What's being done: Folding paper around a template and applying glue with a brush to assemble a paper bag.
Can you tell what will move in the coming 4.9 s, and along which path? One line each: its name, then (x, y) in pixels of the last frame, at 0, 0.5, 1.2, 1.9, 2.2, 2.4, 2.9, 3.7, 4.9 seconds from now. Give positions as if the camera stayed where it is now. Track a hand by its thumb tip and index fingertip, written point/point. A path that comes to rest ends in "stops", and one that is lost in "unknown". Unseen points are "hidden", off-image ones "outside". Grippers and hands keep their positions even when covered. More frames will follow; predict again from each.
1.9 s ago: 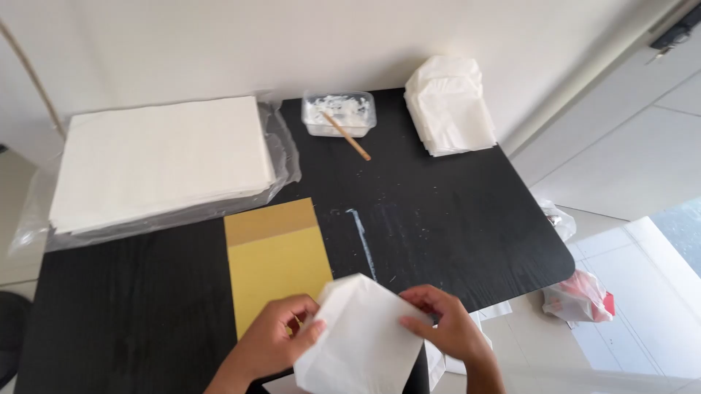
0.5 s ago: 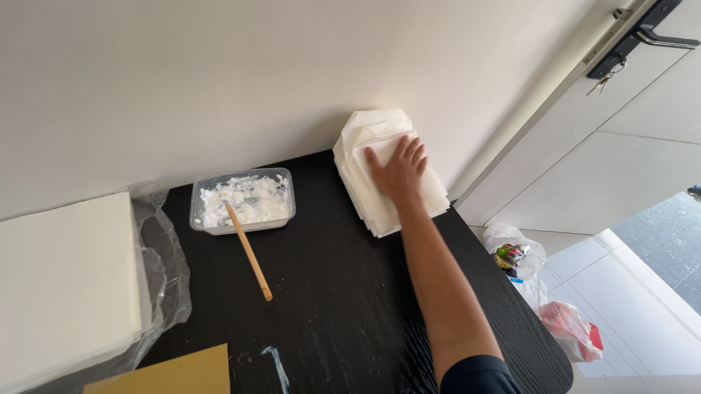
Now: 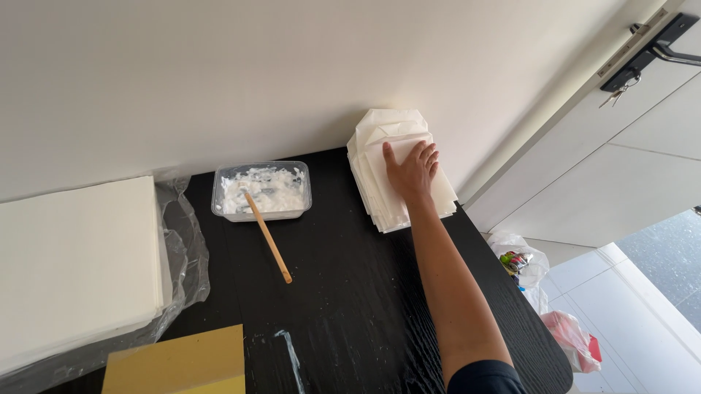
white folded paper bag: (412, 181) (395, 169) stops
yellow cardboard template: (179, 368) outside outside outside outside (195, 369) (204, 360) (204, 363) (183, 371)
white paper sheet: (68, 268) (68, 268) (68, 268) (68, 268) (68, 268) (68, 268) (34, 235) (6, 248) outside
right hand: (383, 143)/(423, 145) (429, 172)/(452, 160) outside outside outside outside outside outside outside

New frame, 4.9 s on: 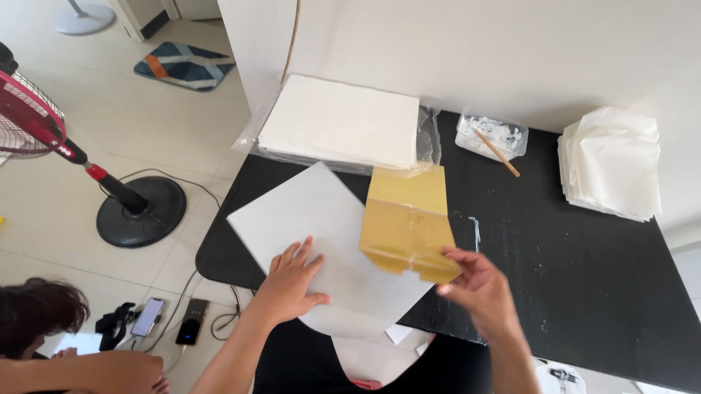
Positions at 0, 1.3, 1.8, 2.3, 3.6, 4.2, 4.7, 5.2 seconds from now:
yellow cardboard template: (407, 222) (402, 238) (407, 234) (405, 233) (403, 227) stops
white paper sheet: (329, 250) (356, 247) (361, 245) (360, 239) (357, 238) (358, 235) (353, 243) (351, 245)
left hand: (329, 299)/(322, 261) (349, 287)/(343, 254) (357, 290)/(351, 254) (371, 302)/(353, 245) (369, 284)/(357, 245) (369, 281)/(359, 245) (366, 278)/(357, 243) (359, 303)/(345, 241)
right hand: (439, 291)/(448, 256) (429, 314)/(429, 293) (440, 315)/(437, 291) (434, 308)/(434, 294) (425, 299)/(427, 291) (424, 291)/(429, 290) (424, 294)/(424, 292) (411, 298)/(424, 288)

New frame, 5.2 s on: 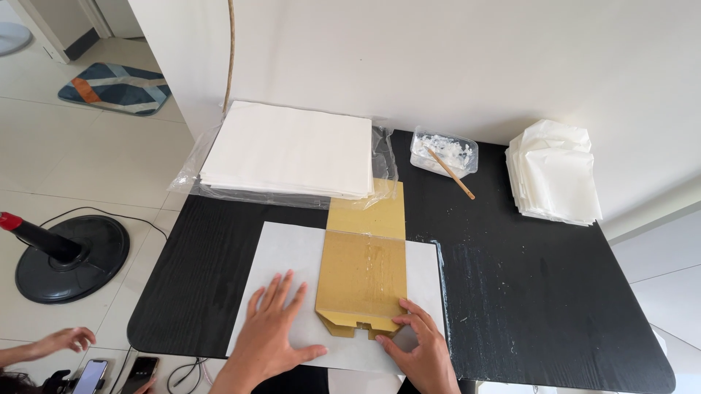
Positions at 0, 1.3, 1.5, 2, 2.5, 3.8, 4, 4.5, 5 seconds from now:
yellow cardboard template: (363, 258) (368, 254) (369, 253) (368, 256) (366, 255) (369, 257) (384, 257) (396, 259) (397, 253)
white paper sheet: (311, 290) (315, 291) (315, 291) (315, 291) (315, 291) (310, 290) (347, 296) (364, 299) (368, 303)
left hand: (326, 350)/(304, 284) (324, 345)/(303, 287) (325, 345)/(304, 287) (342, 347)/(312, 285) (340, 347)/(311, 284) (327, 333)/(314, 281) (297, 292)/(292, 255) (355, 277)/(331, 249) (372, 289)/(356, 250)
right hand: (380, 339)/(393, 325) (397, 321)/(392, 310) (398, 318)/(394, 311) (399, 319)/(393, 313) (398, 319)/(394, 312) (384, 331)/(389, 324) (383, 332)/(390, 323) (387, 331)/(395, 306) (388, 330)/(398, 302)

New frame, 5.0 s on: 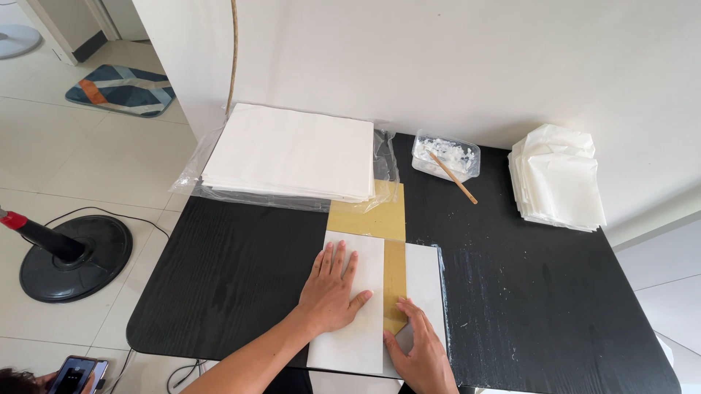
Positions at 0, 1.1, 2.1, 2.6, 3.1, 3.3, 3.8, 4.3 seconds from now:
yellow cardboard template: (392, 255) (367, 217) stops
left hand: (371, 292)/(355, 252) (358, 321)/(336, 276) (347, 318)/(344, 289) (365, 314)/(363, 258) (367, 313)/(365, 258) (366, 314)/(365, 258) (368, 313)/(366, 258) (388, 310)/(373, 259)
right hand: (386, 333)/(396, 304) (375, 296)/(372, 272) (376, 297)/(373, 273) (389, 267)/(408, 236) (411, 272)/(437, 249) (416, 272)/(425, 244) (387, 270)/(387, 244) (391, 268)/(392, 248)

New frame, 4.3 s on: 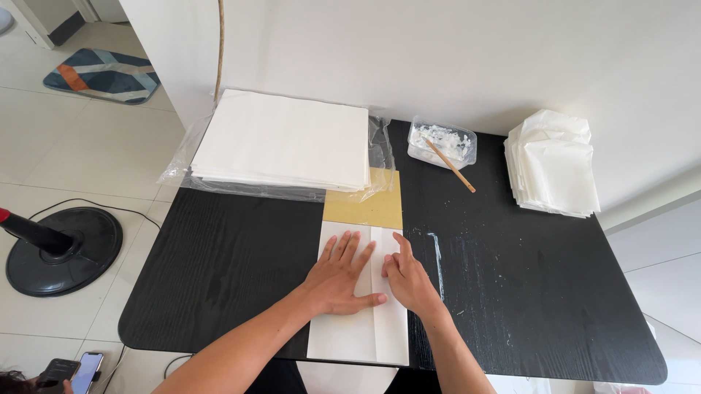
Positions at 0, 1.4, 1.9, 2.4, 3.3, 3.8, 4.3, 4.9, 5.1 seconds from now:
white paper sheet: (360, 292) (362, 294) (361, 296) (361, 292) (364, 293) (371, 296) (367, 300) (370, 282) (378, 259)
left hand: (389, 300)/(372, 248) (384, 308)/(381, 234) (388, 310)/(377, 238) (382, 308)/(376, 230) (380, 260)/(374, 224) (382, 277)/(381, 232) (389, 278)/(379, 233) (394, 282)/(408, 226) (378, 287)/(404, 226)
right hand: (391, 258)/(391, 237) (406, 354)/(404, 319) (402, 270)/(400, 251) (399, 290)/(407, 256) (418, 352)/(424, 330) (429, 352)/(444, 333) (437, 353)/(437, 346) (509, 190)/(512, 166) (468, 178)/(475, 145)

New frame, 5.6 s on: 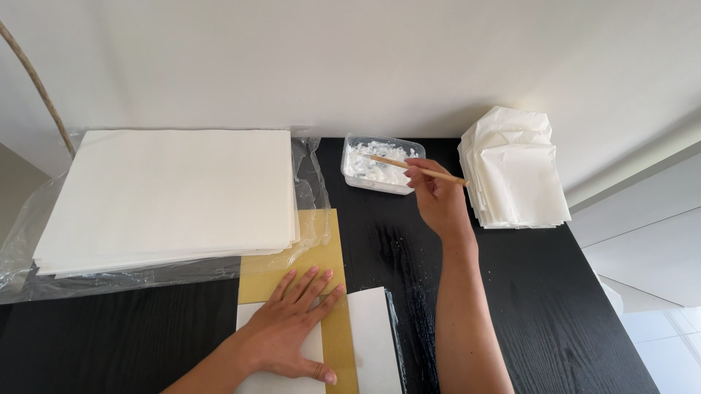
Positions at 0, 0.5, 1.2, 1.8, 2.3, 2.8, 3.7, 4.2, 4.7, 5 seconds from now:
wooden glue brush: (417, 170) (440, 165) (442, 162) (568, 286) (473, 356) (477, 345) (479, 351) (472, 348) (480, 344) (472, 333)
left hand: (337, 383)/(344, 286) (349, 374)/(355, 295) (345, 392)/(375, 343) outside/(376, 338) outside/(373, 332) outside/(374, 333) outside/(373, 333) stops
right hand: (414, 171)/(406, 163) (438, 162)/(429, 162) (441, 157)/(433, 160) (531, 270)/(542, 272) (447, 349)/(441, 345) (451, 337)/(444, 337) (439, 333)/(442, 319) (432, 332)/(429, 326) (439, 331)/(437, 328) (436, 326)/(433, 331)

